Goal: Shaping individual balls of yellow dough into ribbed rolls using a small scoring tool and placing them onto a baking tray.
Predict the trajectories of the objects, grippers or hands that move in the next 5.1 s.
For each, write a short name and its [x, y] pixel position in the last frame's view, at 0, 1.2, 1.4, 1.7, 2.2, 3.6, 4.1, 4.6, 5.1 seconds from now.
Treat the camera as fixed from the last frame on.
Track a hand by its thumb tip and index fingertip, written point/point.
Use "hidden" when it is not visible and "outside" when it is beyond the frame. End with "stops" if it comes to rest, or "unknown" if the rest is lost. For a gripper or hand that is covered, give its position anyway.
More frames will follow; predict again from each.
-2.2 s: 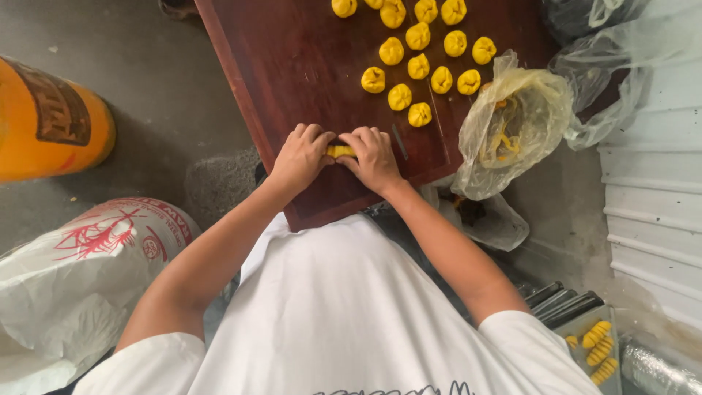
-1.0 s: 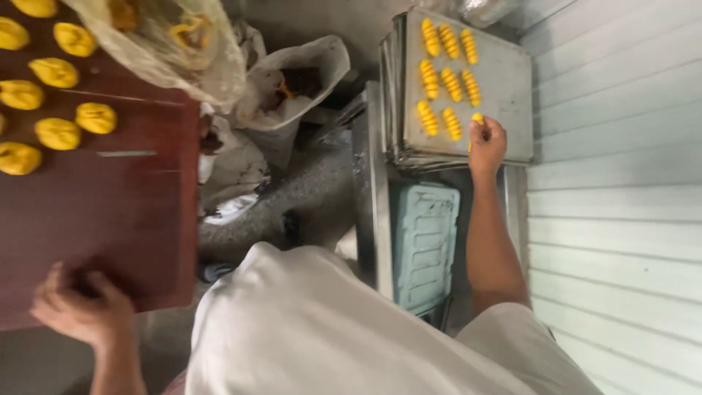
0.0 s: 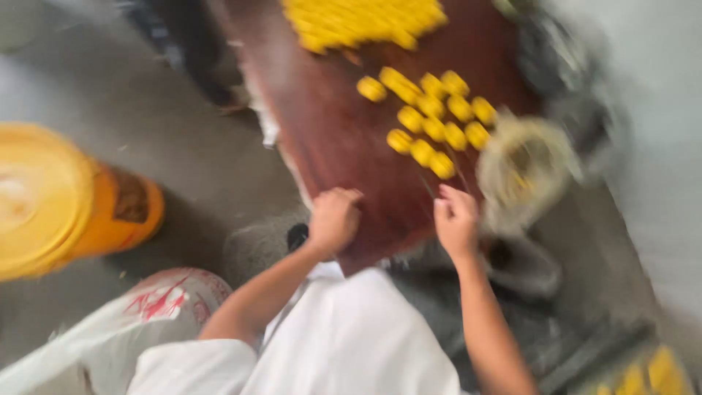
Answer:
yellow dough piece: [371, 89] [395, 118] [387, 161] [385, 178] [387, 192] [397, 182] [383, 185] [395, 180] [399, 180]
left hand: [355, 212]/[359, 199] [360, 206]/[361, 197] [364, 195]/[364, 184] [383, 186]/[378, 177] [390, 205]/[390, 183] [362, 186]/[361, 166] [356, 187]/[354, 167] [390, 209]/[394, 183] [414, 216]/[411, 182]
right hand: [451, 205]/[456, 193] [396, 120]/[398, 115] [389, 162]/[389, 155] [390, 178]/[391, 169] [387, 198]/[390, 178] [406, 155]/[408, 135] [381, 163]/[382, 142] [433, 171]/[440, 167] [442, 195]/[450, 195]

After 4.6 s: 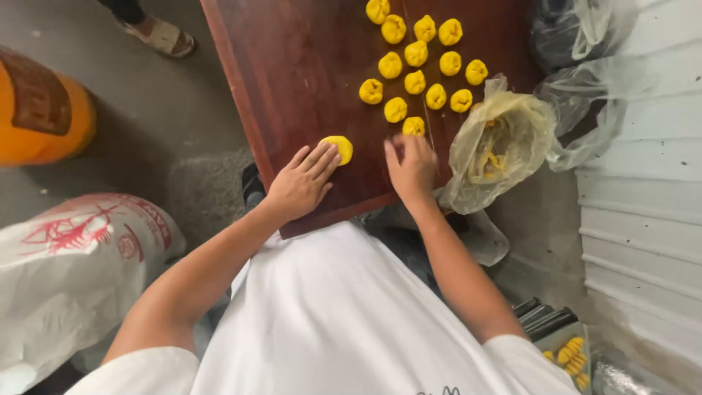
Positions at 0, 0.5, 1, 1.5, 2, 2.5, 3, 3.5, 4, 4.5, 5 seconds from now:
yellow dough piece: [337, 150] [343, 150] [346, 157] [339, 151] [340, 145] [338, 150] [337, 148] [333, 151] [334, 153] [339, 136] [333, 144]
small thin metal scoring blade: [389, 154] [390, 155] [392, 169] [388, 168] [382, 160] [353, 150] [345, 150] [331, 167] [377, 155] [387, 155] [399, 154]
left hand: [329, 184]/[335, 155] [355, 193]/[357, 154] [340, 194]/[350, 157] [327, 190]/[333, 150] [355, 190]/[361, 150] [323, 194]/[329, 155] [319, 183]/[322, 151] [310, 171]/[311, 143] [315, 154]/[315, 129] [317, 147]/[327, 136] [325, 136]/[328, 123]
right hand: [384, 143]/[392, 140] [394, 169]/[402, 170] [397, 177]/[401, 174] [397, 178]/[400, 171] [380, 184]/[382, 161] [351, 175]/[350, 153] [343, 178]/[342, 155] [333, 182]/[331, 161] [367, 167]/[373, 144] [356, 145]/[349, 131] [342, 135]/[335, 122]

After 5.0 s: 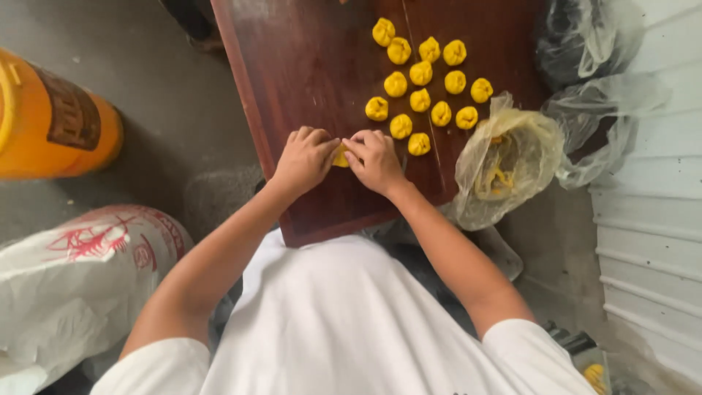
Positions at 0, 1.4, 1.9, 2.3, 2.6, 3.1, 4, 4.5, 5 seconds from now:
yellow dough piece: [341, 156] [341, 170] [340, 176] [359, 178] [388, 212] outside outside outside hidden
yellow dough piece: [376, 109] [376, 109] [376, 109] [376, 109] [376, 109] [376, 109] [376, 109] [374, 100] [333, 173]
left hand: [333, 148]/[337, 135] [332, 181]/[336, 158] [331, 185]/[335, 165] [348, 187]/[357, 165] [370, 197]/[381, 173] [306, 149]/[308, 128] [328, 175]/[332, 157] [371, 101]/[374, 95] [318, 175]/[327, 157]
right hand: [350, 147]/[344, 135] [337, 184]/[342, 159] [338, 188]/[343, 166] [355, 190]/[365, 167] [377, 221]/[389, 209] outside outside [496, 388]/[505, 388] [344, 193]/[353, 172]

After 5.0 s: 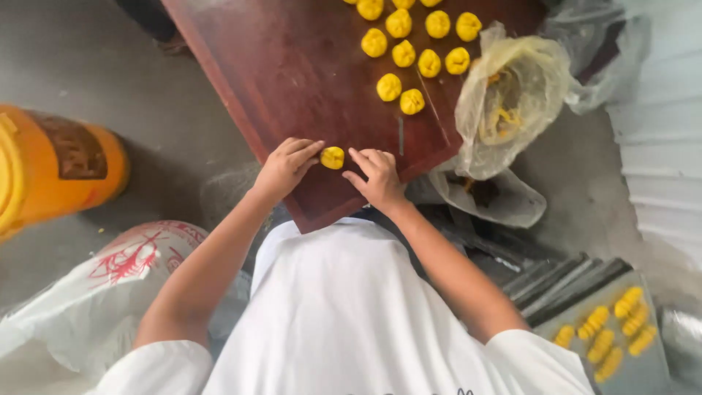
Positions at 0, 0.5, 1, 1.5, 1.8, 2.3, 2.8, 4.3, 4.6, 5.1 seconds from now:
yellow dough piece: [332, 158] [341, 172] [331, 138] [335, 147] [326, 141] [314, 158] hidden [337, 147] [332, 147] [330, 150]
small thin metal scoring blade: [400, 136] [400, 136] [400, 136] [400, 136] [400, 136] [400, 136] [400, 136] [358, 144] [353, 145] [351, 164]
left hand: [317, 164]/[322, 144] [321, 166]/[329, 153] [330, 163]/[340, 151] [299, 157]/[301, 133] [294, 154]/[296, 129] [288, 157]/[285, 133] [289, 162]/[288, 136] [329, 176]/[335, 143] [324, 171]/[330, 144] [319, 168]/[324, 145]
right hand: [347, 176]/[351, 153] [338, 170]/[341, 162] [351, 158]/[347, 149] [358, 121]/[355, 106] [350, 121]/[344, 102] [333, 122]/[327, 104] [317, 119]/[317, 103] [359, 163]/[358, 146] [353, 162]/[354, 149] [349, 177]/[348, 161]

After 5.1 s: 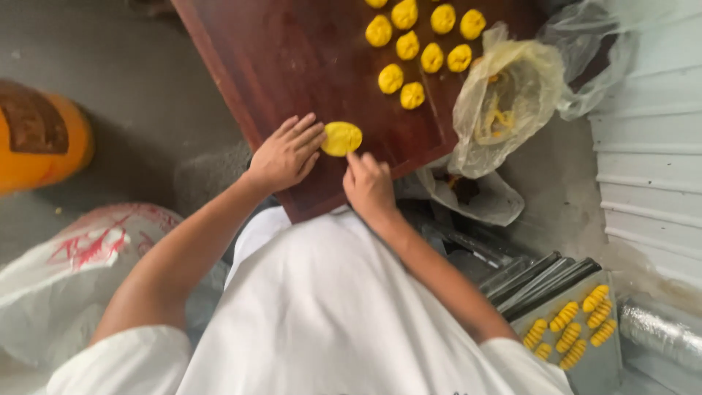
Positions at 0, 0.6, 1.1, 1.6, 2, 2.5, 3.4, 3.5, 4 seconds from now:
yellow dough piece: [340, 138] [339, 139] [340, 138] [332, 127] [321, 134] [316, 129] [317, 119] [316, 124] [321, 149]
small thin metal scoring blade: [349, 153] [336, 157] [368, 139] [374, 139] [378, 140] stops
left hand: [316, 155]/[323, 131] [314, 152]/[320, 131] [319, 140]/[316, 114] [316, 132]/[325, 112] [300, 132]/[306, 101] [307, 127]/[308, 122] [316, 126]/[308, 111] [313, 123]/[306, 104] [316, 163]/[315, 133]
right hand: [347, 166]/[346, 150] [338, 168]/[336, 151] [365, 146]/[369, 126] [350, 127]/[345, 113] [345, 126]/[329, 107] [320, 127]/[325, 119] [318, 124]/[321, 111] [318, 123]/[319, 107] [326, 163]/[325, 137]

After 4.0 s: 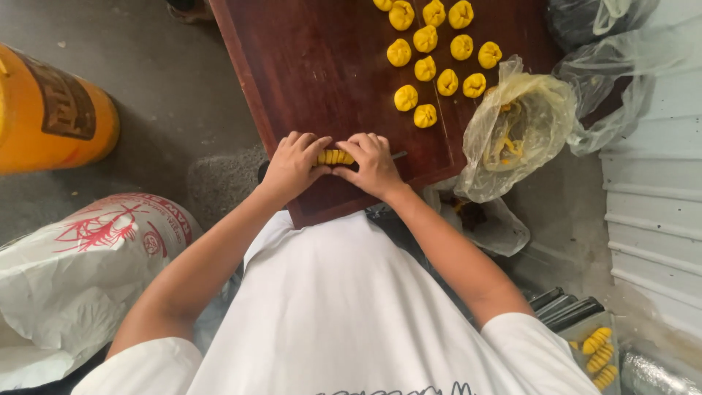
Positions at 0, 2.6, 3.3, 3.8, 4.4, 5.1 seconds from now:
yellow dough piece: [335, 157] outside outside hidden hidden hidden
yellow dough piece: [406, 98] [406, 98] [399, 100] [348, 123] [337, 140] [332, 136]
left hand: [328, 170]/[330, 140] [346, 192]/[357, 175] [396, 103]/[403, 83] [348, 149]/[351, 107] [302, 137]/[284, 104] [285, 127]/[273, 95]
right hand: [337, 170]/[339, 145] outside [415, 239]/[423, 228] [421, 181]/[439, 156] [347, 108]/[364, 82] [328, 95]/[350, 68]

